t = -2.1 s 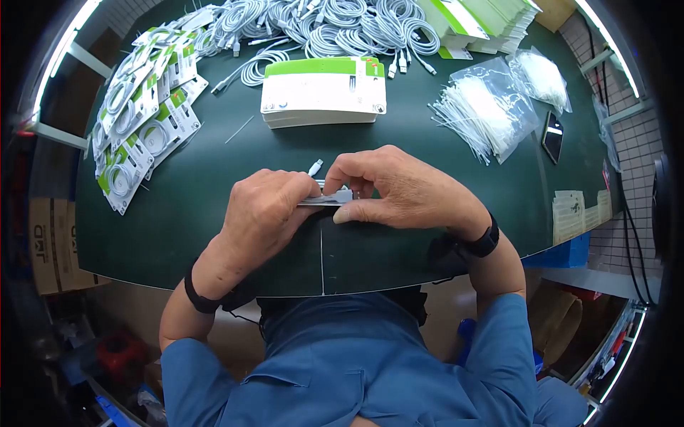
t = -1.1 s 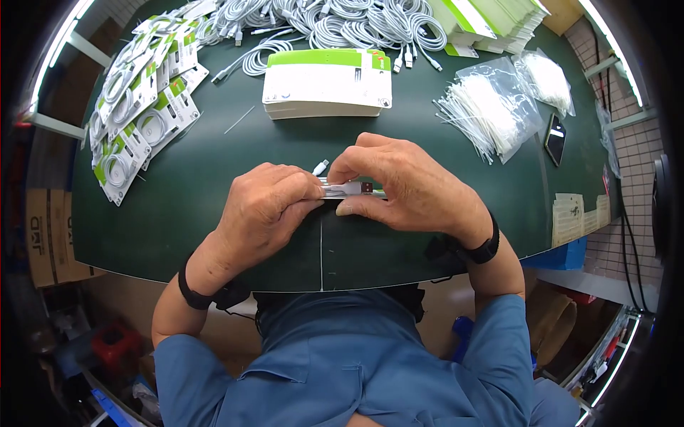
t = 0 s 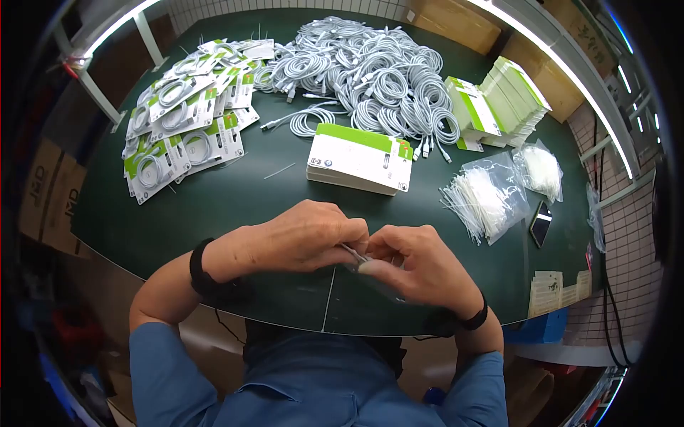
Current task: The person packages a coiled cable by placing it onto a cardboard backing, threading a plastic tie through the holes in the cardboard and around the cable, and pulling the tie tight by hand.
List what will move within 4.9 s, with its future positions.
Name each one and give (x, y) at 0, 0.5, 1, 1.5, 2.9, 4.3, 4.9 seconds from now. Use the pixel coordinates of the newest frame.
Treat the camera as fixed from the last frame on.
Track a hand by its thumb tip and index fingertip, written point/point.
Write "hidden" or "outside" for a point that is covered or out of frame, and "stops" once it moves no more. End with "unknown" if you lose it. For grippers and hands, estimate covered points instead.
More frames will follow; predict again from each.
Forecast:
green and white cardboard backing card: (358, 257) (380, 324) (369, 343) (372, 227) (355, 215) (349, 188) (353, 228)
coiled white USB cable: (361, 256) (383, 275) (408, 297) (394, 239) (366, 219) (357, 190) (353, 228)
left hand: (348, 257)/(348, 245) (360, 289)/(360, 260) (376, 300)/(389, 276) (331, 152)/(344, 137) (330, 207)/(340, 175) (357, 201)/(361, 177) (350, 240)/(361, 223)
right hand: (365, 268)/(370, 248) (381, 300)/(358, 283) (377, 306)/(371, 294) (410, 231)/(411, 212) (376, 210)/(373, 192) (376, 201)/(370, 192) (368, 249)/(367, 229)

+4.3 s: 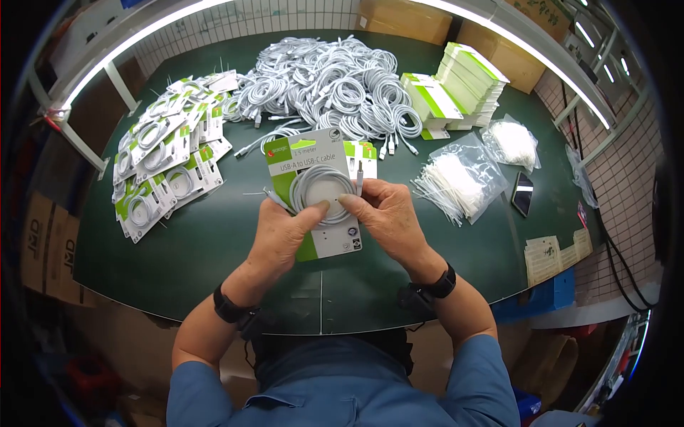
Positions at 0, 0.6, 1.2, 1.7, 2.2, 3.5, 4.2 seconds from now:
green and white cardboard backing card: (315, 194) (328, 230) (323, 236) (321, 264) (322, 263) (322, 235) (319, 255)
coiled white USB cable: (323, 194) (328, 230) (325, 236) (323, 261) (323, 251) (322, 244) (327, 238)
left hand: (324, 203)/(325, 182) (326, 241)/(336, 225) (324, 247)/(336, 232) (318, 273)/(329, 261) (317, 261)/(317, 218) (305, 259)/(328, 233) (301, 289)/(316, 229)
right hand: (341, 201)/(337, 195) (343, 247)/(342, 229) (352, 264)/(351, 255) (343, 289)/(341, 276) (333, 279)/(337, 267) (327, 268)/(337, 255) (332, 265)/(337, 251)

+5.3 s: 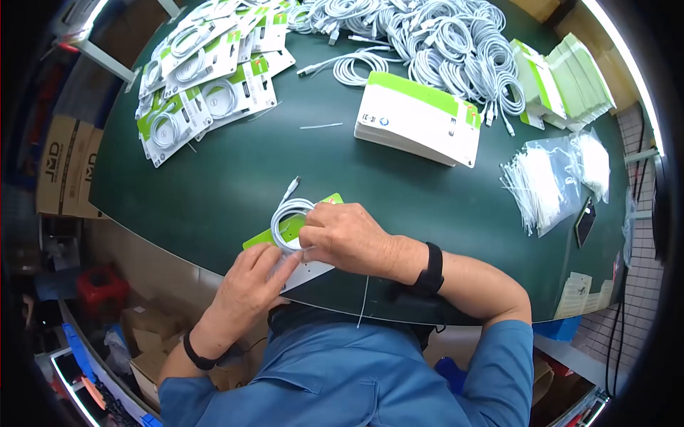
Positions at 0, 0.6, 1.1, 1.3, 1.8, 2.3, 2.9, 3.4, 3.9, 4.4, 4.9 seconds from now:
green and white cardboard backing card: (302, 243) (314, 231) (348, 230) (346, 241) (349, 240) (351, 226) (367, 228) (379, 225) (375, 226) (367, 230) (369, 235)
coiled white USB cable: (296, 225) (307, 207) (317, 203) (321, 224) (325, 222) (340, 209) (367, 218) (373, 216) (370, 216) (367, 224) (368, 230)
left hand: (279, 295)/(297, 255) (282, 233)/(291, 216) (310, 238)/(326, 203) (304, 240)/(327, 207) (318, 238)/(331, 213) (322, 223)/(322, 213) (347, 234)/(343, 224) (358, 233)/(361, 222) (356, 235)/(360, 226) (354, 247)/(359, 241) (356, 260)/(364, 248)
right hand: (306, 257)/(312, 244) (318, 232)/(326, 214) (325, 226)/(333, 218) (330, 231)/(335, 224) (333, 236)/(340, 228) (353, 243)/(347, 214) (369, 239)/(362, 217) (374, 240)/(370, 217) (375, 242)/(375, 222) (379, 252)/(380, 234) (385, 261)/(387, 243)

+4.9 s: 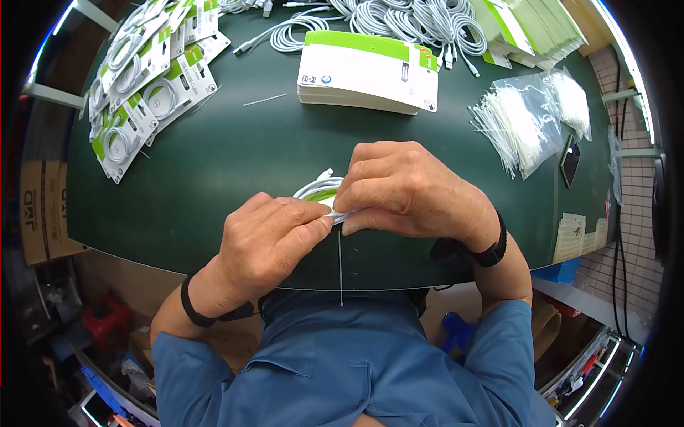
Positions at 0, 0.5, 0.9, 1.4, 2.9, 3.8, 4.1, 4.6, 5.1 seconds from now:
green and white cardboard backing card: (326, 204) (325, 205) (327, 198) (317, 209) (333, 160) (342, 138) (336, 139) (339, 137) (346, 140)
coiled white USB cable: (324, 199) (324, 197) (329, 189) (313, 206) (331, 157) (340, 137) (340, 140) (345, 138) (347, 140)
left hand: (319, 235)/(323, 220) (320, 236)/(325, 227) (319, 215)/(321, 207) (301, 219)/(323, 210) (317, 178)/(322, 166) (330, 150)/(331, 145) (331, 152)/(333, 158) (334, 150)/(334, 162) (333, 154)/(334, 148)
right hand: (350, 230)/(347, 210) (353, 231)/(348, 216) (349, 214)/(345, 205) (343, 232)/(334, 223) (348, 209)/(350, 200) (351, 183)/(351, 168) (342, 179)/(340, 168) (343, 182)/(340, 172) (348, 179)/(343, 168)

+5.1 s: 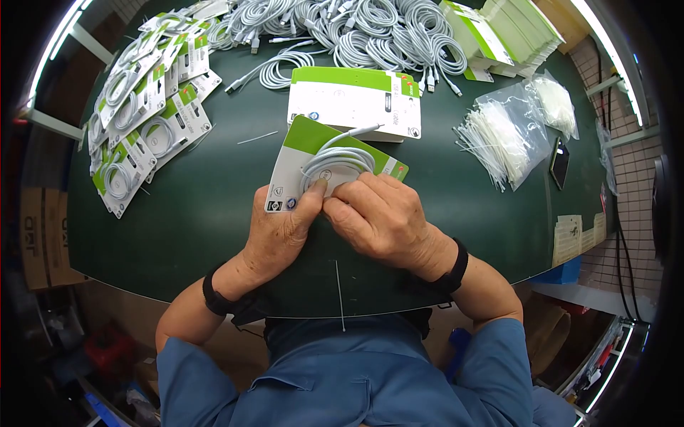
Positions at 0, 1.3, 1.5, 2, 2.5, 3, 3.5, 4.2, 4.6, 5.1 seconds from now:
green and white cardboard backing card: (336, 174) (325, 168) (328, 165) (219, 162) (244, 157) (269, 152) (294, 148) (389, 308) stops
coiled white USB cable: (337, 174) (329, 170) (330, 164) hidden hidden hidden (296, 152) (447, 327) stops
white plastic zip tie: (340, 295) (340, 295) (340, 295) (340, 295) (334, 294) (339, 296) (416, 235) (444, 225) (428, 267) (421, 267)
left hand: (324, 189)/(325, 182) (323, 181)/(319, 179) (321, 177)/(316, 173) (269, 134)/(268, 136) (276, 143)/(275, 146) (285, 146)/(282, 150) (285, 187)/(286, 170) (359, 291)/(381, 285) stops
right hand: (340, 211)/(334, 202) (340, 216)/(341, 204) (343, 213)/(340, 197) (360, 309)/(339, 303) (347, 320)/(337, 316) (345, 324)/(339, 321) (422, 239)/(427, 245) (462, 223)/(462, 207) (432, 271)/(442, 256) (421, 271)/(430, 255)

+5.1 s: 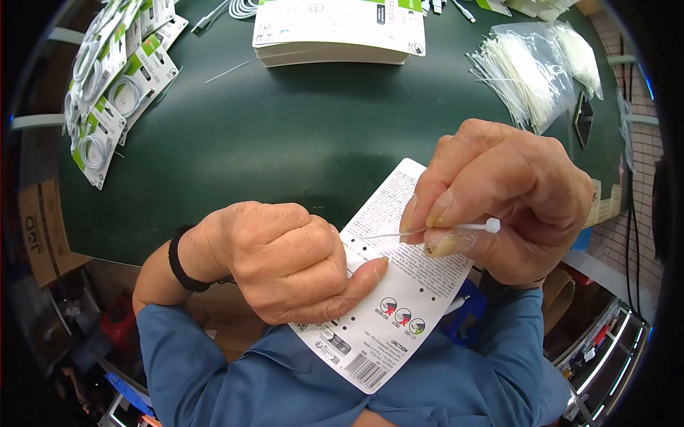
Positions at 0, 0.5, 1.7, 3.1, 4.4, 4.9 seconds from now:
green and white cardboard backing card: (383, 275) (384, 275) (386, 277) (381, 264) (389, 262) (389, 260)
white plastic zip tie: (424, 230) (422, 227) (436, 227) (429, 227) (424, 203) (437, 214)
left hand: (347, 254)/(371, 252) (333, 257)/(371, 260) (352, 259)/(372, 251) (353, 248)/(373, 244) (361, 247)/(376, 234) (355, 245)/(377, 235)
right hand: (424, 240)/(440, 215) (417, 237)/(441, 214) (404, 243)/(421, 226) (383, 246)/(405, 233) (390, 219)/(400, 207) (394, 236)/(415, 219)

